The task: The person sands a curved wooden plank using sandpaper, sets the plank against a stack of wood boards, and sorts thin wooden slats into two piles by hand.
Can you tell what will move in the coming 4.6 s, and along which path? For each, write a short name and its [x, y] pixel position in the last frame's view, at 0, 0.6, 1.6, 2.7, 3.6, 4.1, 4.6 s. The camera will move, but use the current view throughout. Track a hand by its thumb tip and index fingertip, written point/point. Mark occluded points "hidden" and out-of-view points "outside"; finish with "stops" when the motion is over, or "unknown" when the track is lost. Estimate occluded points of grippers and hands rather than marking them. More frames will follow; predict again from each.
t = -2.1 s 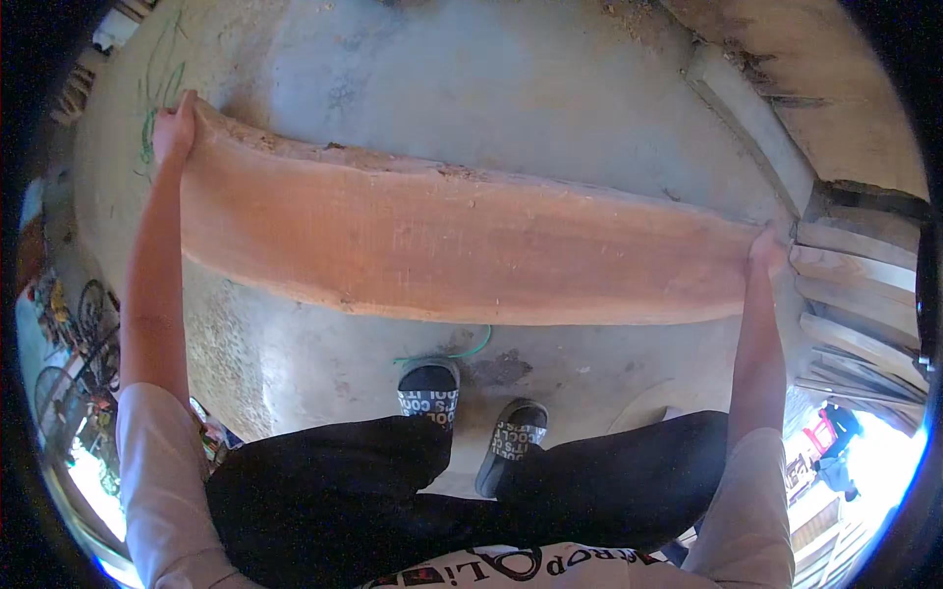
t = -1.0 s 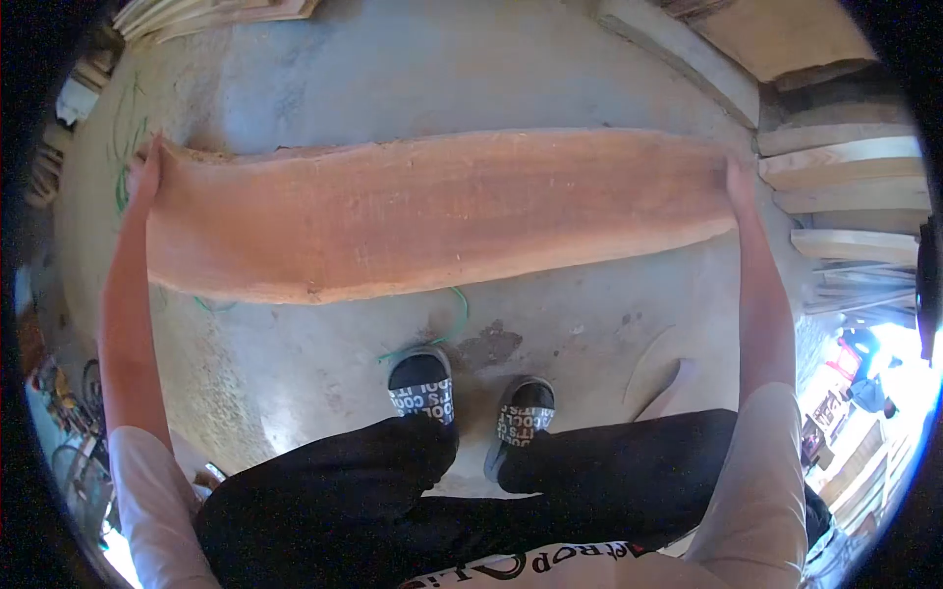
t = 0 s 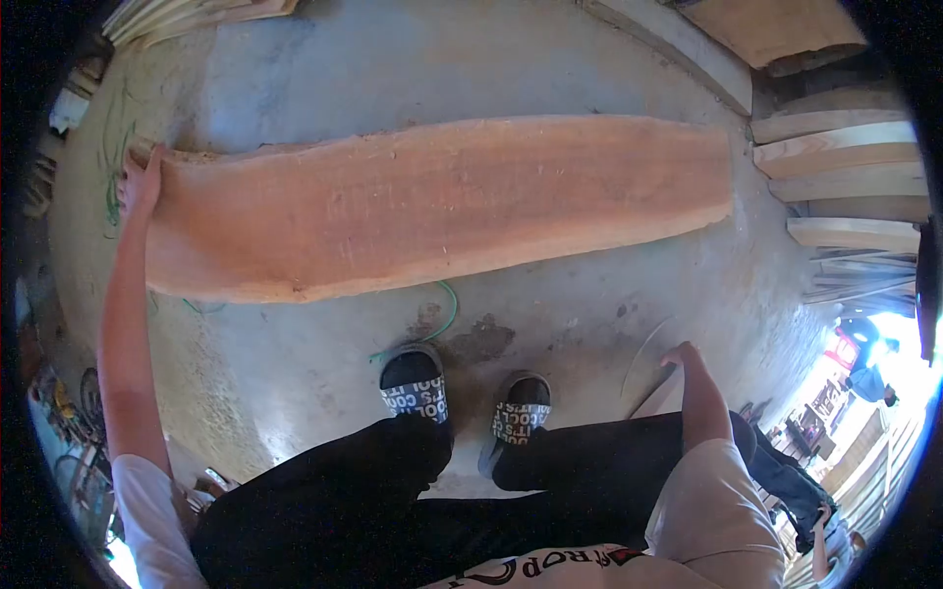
maroon sandpaper sheet: [663, 390] [661, 358] [691, 174] [709, 176] [688, 154] [722, 166] [699, 162]
right hand: [660, 367]/[673, 358] [703, 348]/[707, 344] [667, 177]/[677, 144] [706, 156]/[720, 141] [688, 138]/[691, 111] [723, 147]/[727, 130] [694, 150]/[704, 125]

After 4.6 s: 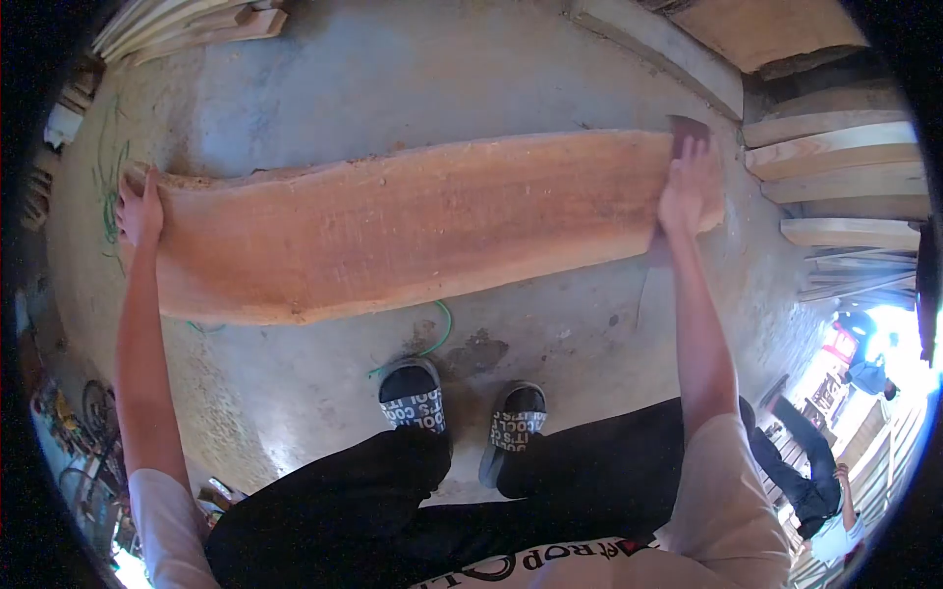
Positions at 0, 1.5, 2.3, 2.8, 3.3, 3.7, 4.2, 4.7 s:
maroon sandpaper sheet: [679, 186] [613, 181] [471, 210] [435, 207] [402, 213] [393, 217] [383, 216] [393, 213]
left hand: [153, 169]/[119, 173] [154, 168]/[120, 175] [154, 167]/[121, 172] [155, 165]/[120, 172] [156, 167]/[121, 174] [156, 164]/[120, 173] [230, 158]/[185, 125] [421, 258]/[391, 196]
right hand: [682, 161]/[693, 135] [597, 163]/[596, 128] [468, 213]/[451, 173] [436, 199]/[430, 156] [373, 202]/[376, 151] [357, 204]/[366, 151] [538, 129]/[545, 98] [549, 146]/[561, 135]

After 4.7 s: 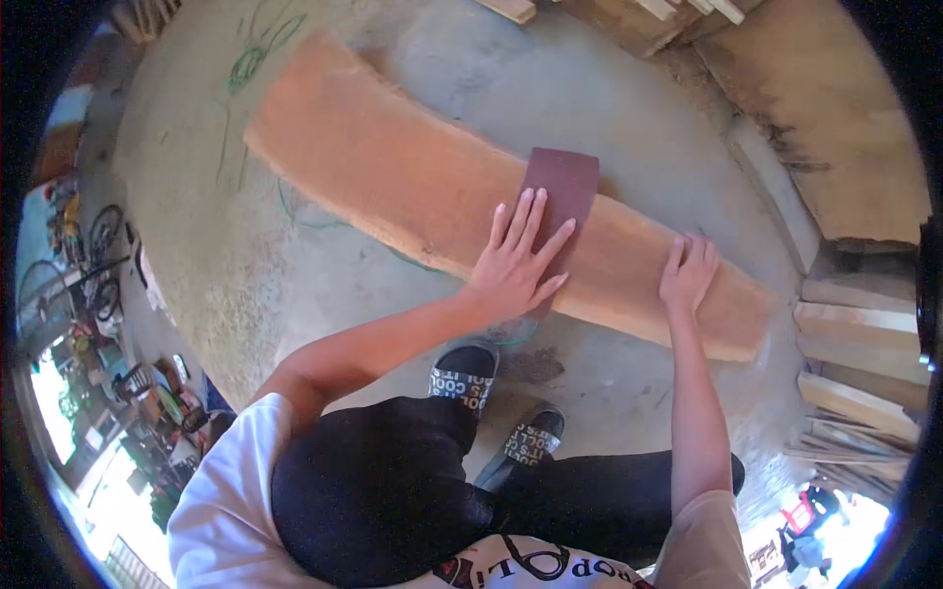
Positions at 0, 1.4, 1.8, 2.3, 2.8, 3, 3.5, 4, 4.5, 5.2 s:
maroon sandpaper sheet: [545, 228] [476, 182] [447, 161] [441, 155] [400, 92] [362, 48] [343, 55] [323, 102] [298, 104] [387, 151]
left hand: [563, 276]/[568, 220] [515, 219]/[512, 158] [480, 176]/[473, 119] [469, 171]/[468, 114] [431, 103]/[429, 55] [392, 47]/[379, 13] [369, 45]/[339, 19] [333, 91]/[298, 78] [317, 102]/[290, 87] [400, 166]/[379, 127]
right hand: [676, 240]/[685, 235] [614, 223]/[627, 218] stops

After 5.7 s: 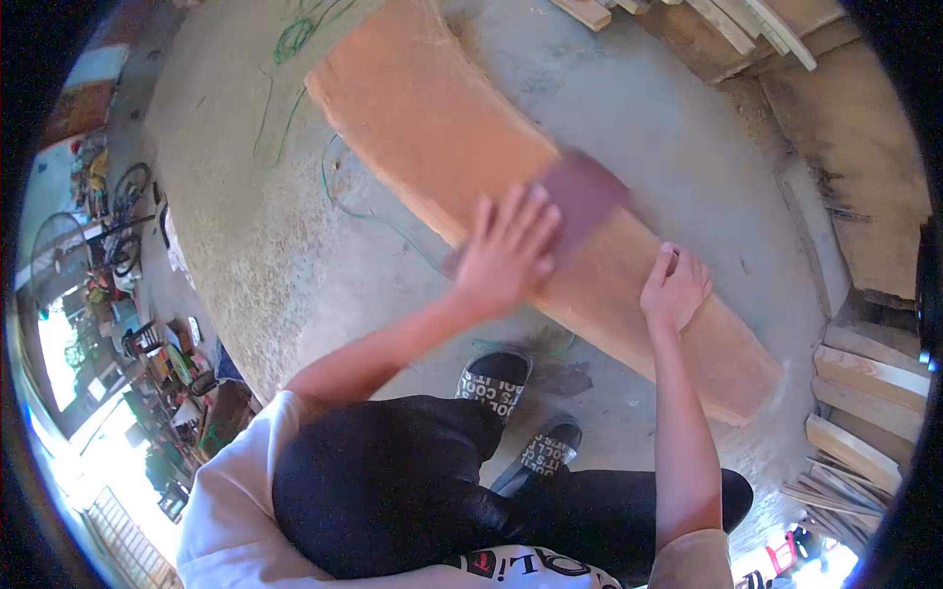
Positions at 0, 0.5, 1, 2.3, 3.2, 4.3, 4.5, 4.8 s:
maroon sandpaper sheet: [539, 225] [540, 217] [562, 227] [442, 76] [471, 123] [586, 254] [580, 270] [651, 302]
left hand: [541, 250]/[544, 200] [553, 236]/[556, 183] [580, 273]/[593, 212] [473, 90]/[459, 41] [476, 123]/[488, 81] [580, 283]/[593, 239] [539, 194]/[548, 152] [532, 187]/[540, 144]
right hand: [667, 247]/[673, 248] [671, 249]/[672, 249] [671, 250]/[673, 248] [671, 248]/[674, 247] [668, 248]/[673, 248] [671, 250]/[675, 248] [598, 237]/[626, 211] [612, 274]/[647, 245]

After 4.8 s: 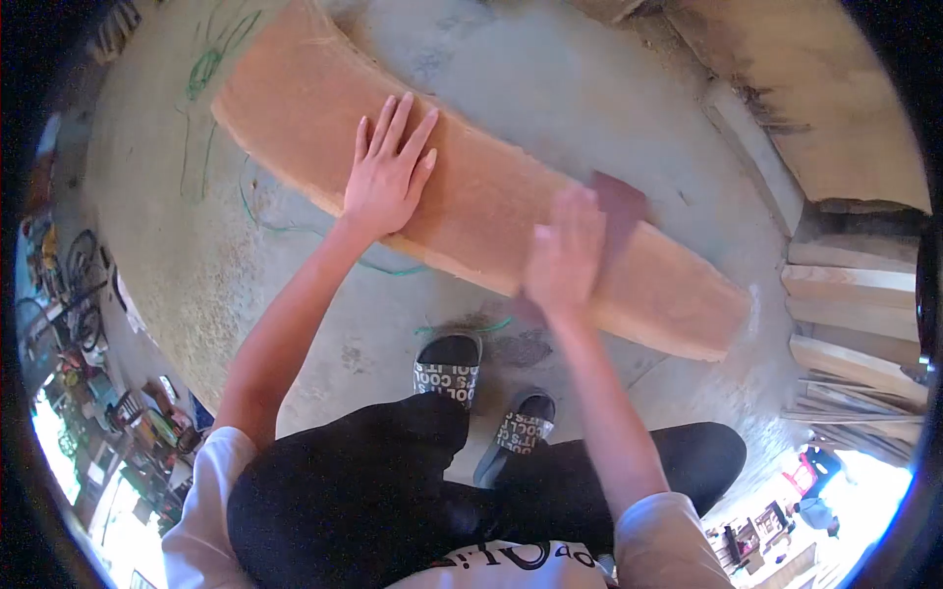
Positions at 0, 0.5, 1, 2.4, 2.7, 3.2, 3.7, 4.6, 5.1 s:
maroon sandpaper sheet: [585, 247] [516, 208] [592, 249] [713, 308] [715, 322] [693, 316] [709, 316] [496, 211] [603, 257]
right hand: [537, 227]/[568, 190] [508, 220]/[538, 180] [591, 236]/[622, 208] [716, 298]/[739, 282] [724, 304]/[744, 305] [706, 304]/[727, 308] [707, 301]/[732, 305] [475, 224]/[518, 184] [575, 258]/[616, 228]

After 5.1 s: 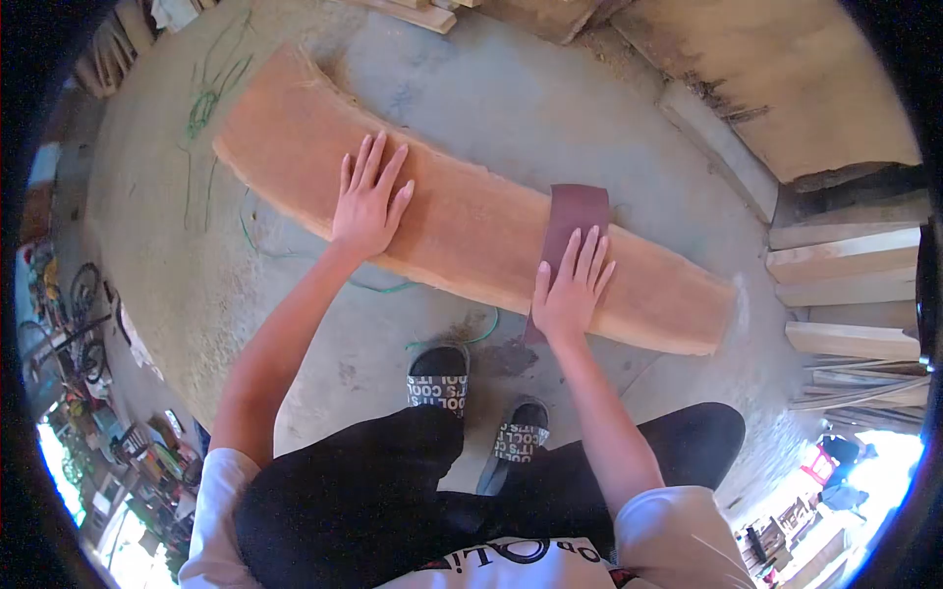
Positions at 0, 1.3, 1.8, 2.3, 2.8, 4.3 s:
maroon sandpaper sheet: [569, 259] [287, 136] [322, 108] [321, 100] [294, 116] [352, 159]
left hand: [408, 187]/[401, 147] [292, 128]/[259, 106] [319, 104]/[290, 76] [318, 98]/[297, 66] [285, 108]/[259, 83] [323, 162]/[304, 123]
right hand: [543, 262]/[579, 230] [530, 261]/[529, 215] stops

